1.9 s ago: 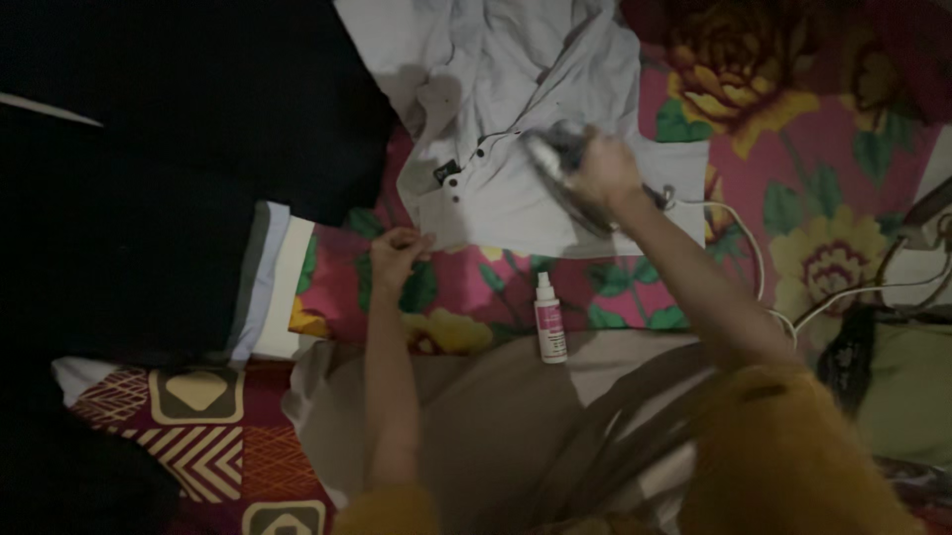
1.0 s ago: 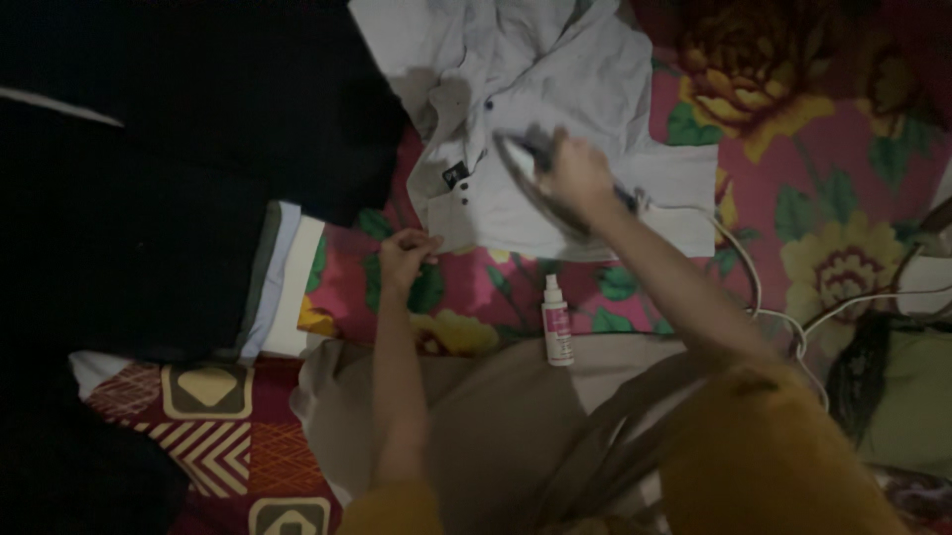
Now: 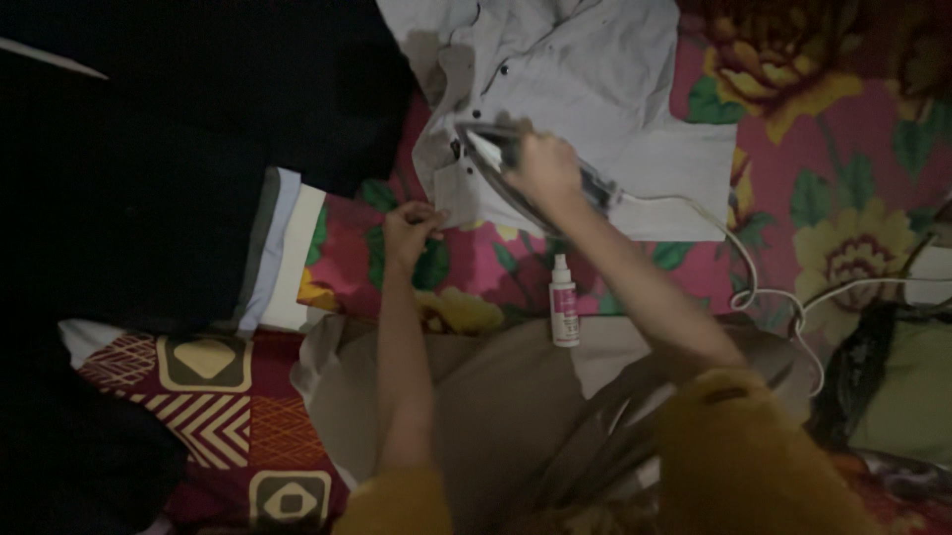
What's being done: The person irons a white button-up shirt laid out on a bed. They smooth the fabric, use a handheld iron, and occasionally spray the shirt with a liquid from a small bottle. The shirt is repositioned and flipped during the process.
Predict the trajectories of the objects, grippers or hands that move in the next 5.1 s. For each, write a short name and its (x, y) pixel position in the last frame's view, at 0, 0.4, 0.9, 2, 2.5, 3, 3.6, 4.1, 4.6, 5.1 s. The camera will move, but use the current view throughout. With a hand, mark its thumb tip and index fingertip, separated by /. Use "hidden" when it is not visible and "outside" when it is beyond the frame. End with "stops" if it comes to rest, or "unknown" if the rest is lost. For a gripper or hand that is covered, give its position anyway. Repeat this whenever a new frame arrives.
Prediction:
dark electric clothes iron: (535, 178) (698, 238) (576, 226) (740, 247) (700, 223) (728, 247) (600, 250) (697, 250) (687, 183) (721, 191)
white button-up shirt: (553, 86) (565, 107) (561, 111) (571, 105) (566, 104) (570, 108) (563, 121) (557, 121) (559, 102) (550, 104)
left hand: (446, 213)/(437, 214) (450, 216)/(440, 218) (440, 211)/(441, 219) (436, 227)/(432, 232) (434, 218)/(431, 228) (445, 223)/(436, 224) (443, 227)/(433, 233) stops
right hand: (508, 168)/(524, 130) (687, 221)/(724, 214) (541, 233)/(557, 200) (709, 231)/(780, 189) (669, 206)/(706, 181) (715, 218)/(754, 216) (573, 266)/(579, 214) (652, 256)/(678, 223) (633, 207)/(651, 162) (675, 177)/(721, 160)

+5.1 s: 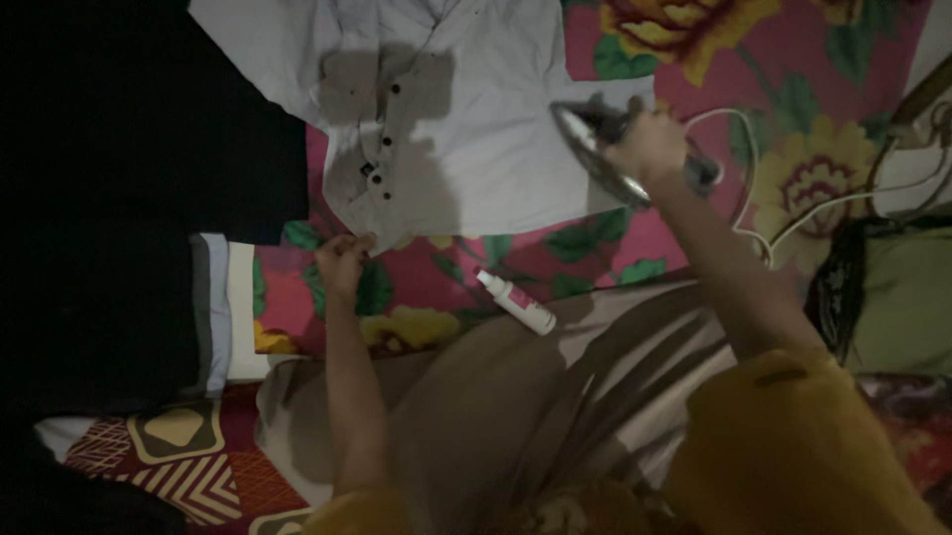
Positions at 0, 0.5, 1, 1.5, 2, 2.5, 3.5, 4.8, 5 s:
dark electric clothes iron: (625, 152) (683, 178) (751, 208) (798, 268) (798, 268) (798, 268) (798, 268) (744, 213) (629, 233)
white button-up shirt: (449, 98) (440, 103) (431, 106) (456, 125) (393, 412) (434, 249) (459, 149) (461, 152) (455, 146)
left hand: (371, 236)/(364, 252) (356, 244)/(346, 265) (378, 230)/(365, 234) (381, 197)/(382, 175) outside/(27, 366) unknown
right hand: (591, 142)/(633, 112) (652, 144)/(689, 128) (711, 161)/(740, 165) (576, 220)/(619, 177) (431, 303)/(426, 272) (535, 308)/(570, 253) (635, 219)/(678, 188) (721, 193)/(768, 174) (614, 222)/(636, 179)

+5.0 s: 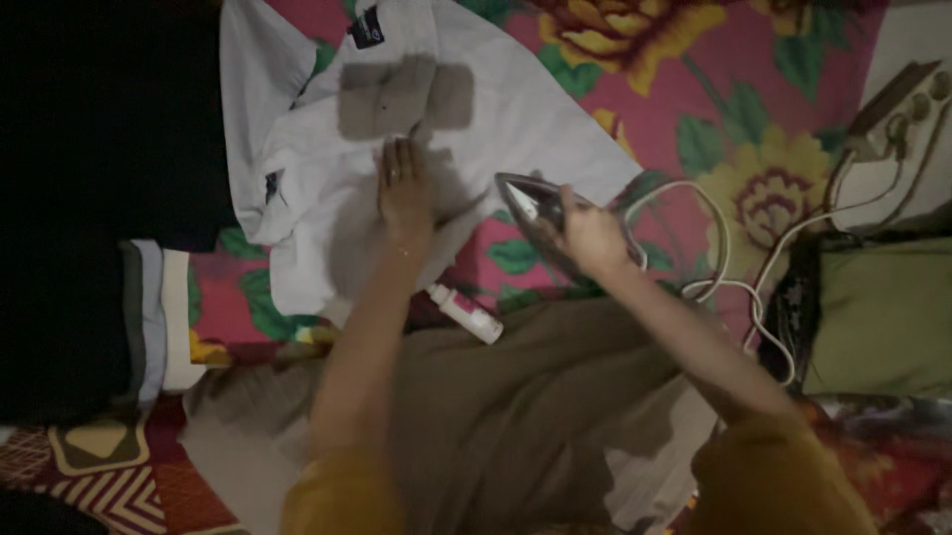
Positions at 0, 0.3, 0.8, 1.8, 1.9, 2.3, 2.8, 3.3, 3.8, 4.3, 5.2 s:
dark electric clothes iron: (565, 226) (553, 131) (506, 66) (535, 149) (520, 139) (575, 138) (552, 165) (483, 65) (702, 205) (749, 233) (749, 233)
white button-up shirt: (409, 149) (408, 139) (406, 143) (402, 138) (406, 144) (403, 145) (403, 140) (414, 144) (400, 132) (403, 156) (724, 88)
left hand: (421, 181)/(408, 144) (412, 192)/(399, 147) (428, 206)/(401, 144) (433, 216)/(398, 141) (433, 212)/(401, 146) (435, 217)/(402, 149) (432, 211)/(404, 145) (423, 195)/(412, 146) (397, 166)/(396, 141) (394, 192)/(399, 178) outside
right hand: (559, 219)/(579, 177) (536, 127)/(566, 94) (496, 31)/outside (517, 142)/(545, 112) (509, 137)/(524, 98) (559, 106)/(594, 100) (527, 166)/(547, 134) (454, 37)/(488, 12) (696, 167)/(729, 156) (548, 123)/(573, 87) (822, 241)/(828, 205)

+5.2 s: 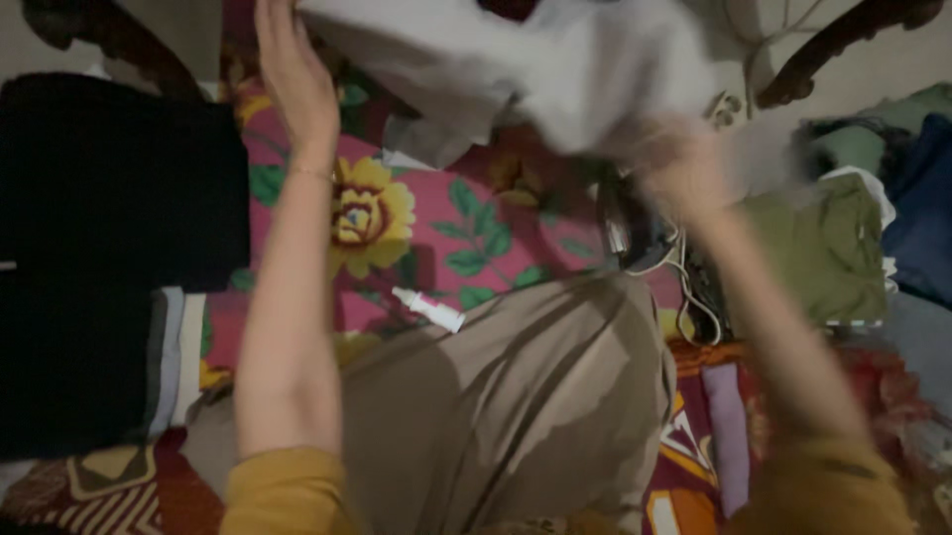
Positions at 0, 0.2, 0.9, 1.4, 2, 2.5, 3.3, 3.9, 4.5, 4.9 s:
white button-up shirt: (535, 67) (479, 149) (465, 160) (471, 162) (429, 166) (424, 151) (409, 168) (398, 186) (376, 188) (393, 203)
left hand: (306, 38)/outside (311, 205)/(277, 189) (420, 210)/(420, 190) (400, 188)/(385, 180) (263, 173)/(240, 165) (335, 228)/(310, 231) (237, 226)/(212, 209) (337, 163)/(332, 150) (347, 80)/(329, 39) (294, 87)/(298, 54)
right hand: (657, 170)/(652, 144) (404, 299)/(397, 282) (515, 272)/(518, 247) (526, 232)/(527, 216) (612, 134)/(627, 105) (540, 186)/(575, 152) (569, 217)/(581, 202) (494, 130)/(487, 112) (450, 122)/(433, 102) (507, 134)/(495, 112)

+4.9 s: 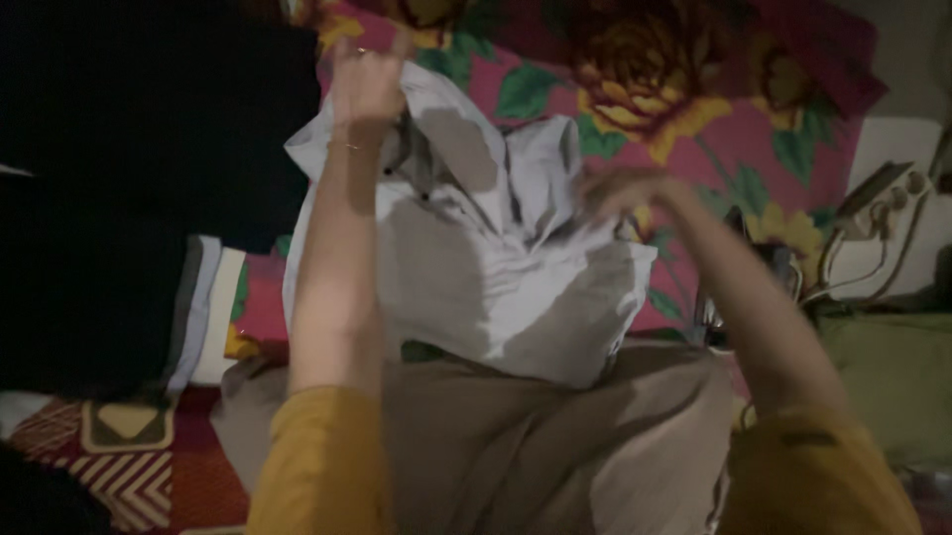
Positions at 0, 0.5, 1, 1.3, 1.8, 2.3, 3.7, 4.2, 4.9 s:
white button-up shirt: (469, 238) (486, 218) (484, 222) (479, 219) (472, 226) (461, 218) (459, 209) (449, 204) (440, 206)
left hand: (387, 78)/(401, 39) (364, 159)/(374, 146) (405, 203)/(422, 193) (388, 187)/(418, 171) (311, 132)/(349, 111) (485, 220)/(495, 206) (541, 219)/(543, 226) (556, 232)/(547, 230) (560, 236)/(551, 237)
right hand: (624, 188)/(614, 154) (742, 210)/(742, 202) (441, 182)/(423, 158) (498, 126)/(497, 112) (700, 140)/(696, 138) (600, 266)/(600, 244) (600, 246)/(600, 233) (575, 230)/(576, 221) (571, 240)/(572, 227)

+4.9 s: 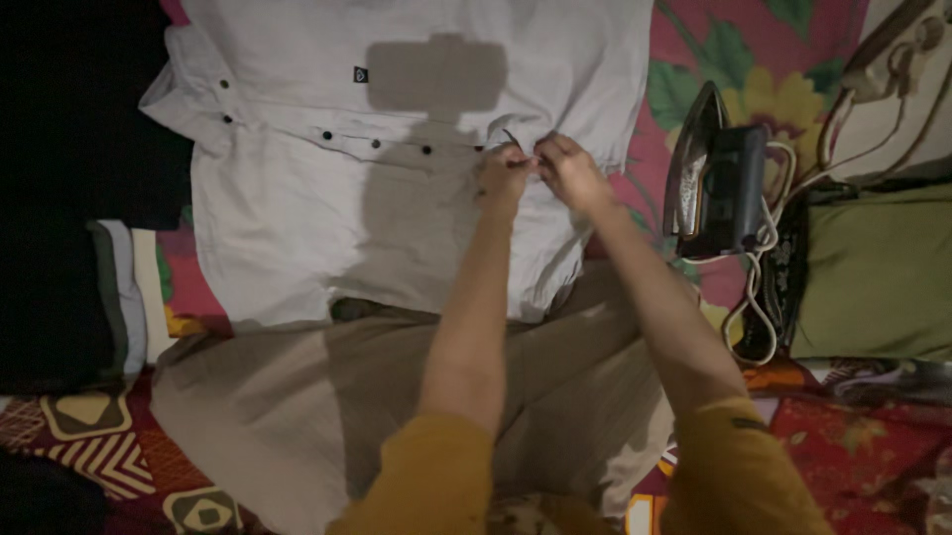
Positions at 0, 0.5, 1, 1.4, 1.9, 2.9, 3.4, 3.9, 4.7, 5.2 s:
white button-up shirt: (394, 146) (400, 145) (410, 152) (409, 168) (401, 169) (386, 163) (387, 166) (396, 166) (399, 162) (390, 162)
left hand: (534, 165)/(525, 166) (529, 151)/(524, 152) (541, 168)/(543, 180) (543, 175)/(540, 176) (544, 180)/(521, 164) (436, 159)/(434, 154) (448, 159)/(441, 161) (460, 165)/(453, 160) (452, 152)/(441, 153) (362, 155)/(356, 141)
right hand: (541, 168)/(539, 153) (548, 163)/(542, 145) (562, 173)/(554, 155) (563, 195)/(557, 174) (568, 189)/(560, 161) (450, 155)/(443, 148) (450, 166)/(444, 159) (446, 166)/(439, 159) (436, 164)/(432, 156) (380, 160)/(374, 145)

